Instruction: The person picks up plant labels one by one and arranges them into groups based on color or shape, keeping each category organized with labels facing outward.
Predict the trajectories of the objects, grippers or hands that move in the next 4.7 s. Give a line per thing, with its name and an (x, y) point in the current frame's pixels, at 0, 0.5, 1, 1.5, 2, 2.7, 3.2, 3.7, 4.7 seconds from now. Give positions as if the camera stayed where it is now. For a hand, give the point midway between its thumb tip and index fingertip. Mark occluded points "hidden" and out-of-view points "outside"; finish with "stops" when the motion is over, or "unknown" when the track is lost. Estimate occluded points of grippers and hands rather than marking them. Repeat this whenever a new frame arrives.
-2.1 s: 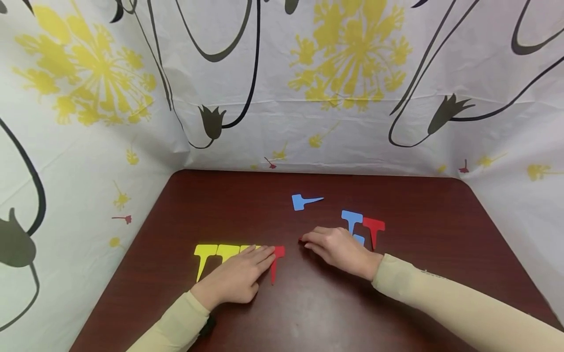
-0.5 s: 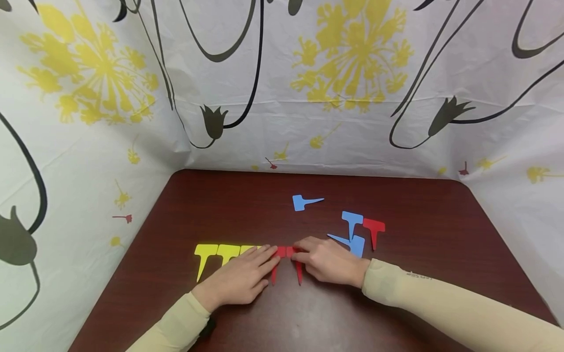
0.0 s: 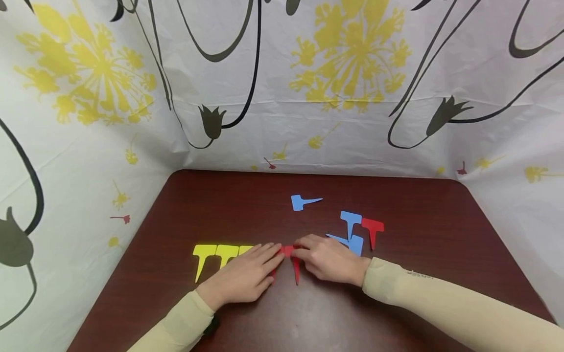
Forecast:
red T-shaped plant label: (373, 230) (373, 230) (373, 230) (372, 226) (374, 228) (378, 228) (381, 229) (370, 229) (334, 242)
left hand: (285, 268) (299, 275) (301, 276) unknown
right hand: (301, 259) (324, 252) (363, 237) (371, 236) (379, 242) (393, 241) (396, 241) (383, 241) (347, 253)

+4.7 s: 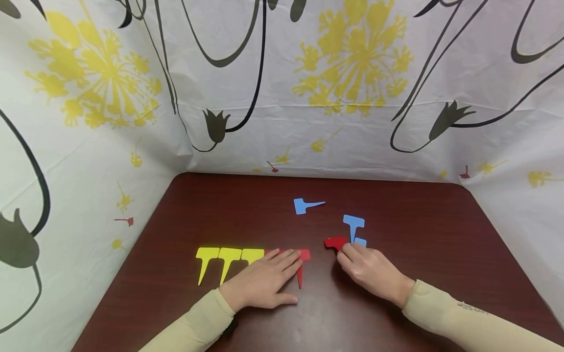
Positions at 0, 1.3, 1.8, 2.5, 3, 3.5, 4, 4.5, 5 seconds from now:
red T-shaped plant label: (337, 245) (321, 259) stops
right hand: (350, 256) (330, 276) (330, 270) (331, 273) (336, 260) (338, 244) (338, 244) (337, 246) (342, 249)

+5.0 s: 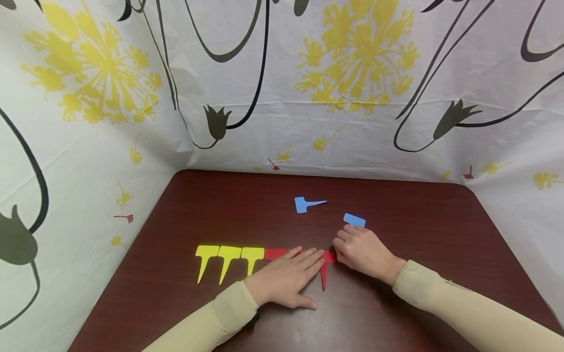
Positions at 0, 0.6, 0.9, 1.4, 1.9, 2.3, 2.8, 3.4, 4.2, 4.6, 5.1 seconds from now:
right hand: (344, 249) (357, 249) (361, 249) (353, 279) (356, 289) (355, 274) (355, 274) (355, 270) (357, 239) (351, 230) (353, 228)

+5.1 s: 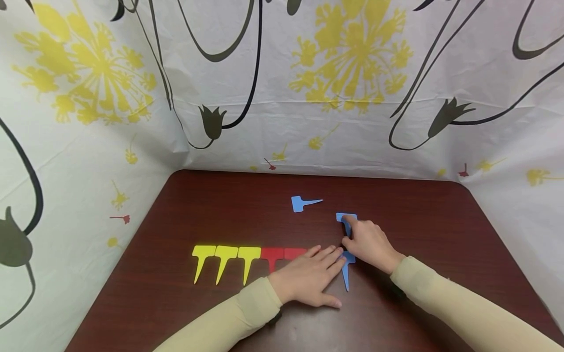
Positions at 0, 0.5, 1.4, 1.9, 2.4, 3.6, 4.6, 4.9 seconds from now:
blue T-shaped plant label: (347, 222) (347, 222) (358, 233) (365, 247) (367, 256) (368, 260) stops
right hand: (349, 227) (352, 230) (369, 245) (375, 260) (375, 275) (372, 273) (370, 265) (365, 248)

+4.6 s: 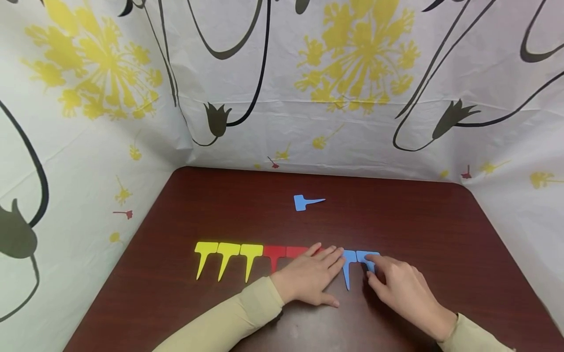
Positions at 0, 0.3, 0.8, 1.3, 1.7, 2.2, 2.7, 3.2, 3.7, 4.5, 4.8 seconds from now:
blue T-shaped plant label: (304, 202) (304, 202) (304, 202) (304, 202) (305, 202) (305, 202) (315, 198) (329, 204) (348, 215) (380, 235) (390, 244)
left hand: (349, 282) (347, 279) (325, 272) (308, 275) (297, 274) (290, 272) unknown
right hand: (373, 265) (368, 248) (350, 221) (336, 206) (327, 202) (325, 203) (334, 206) (345, 206) (360, 223) (389, 247) (397, 257)

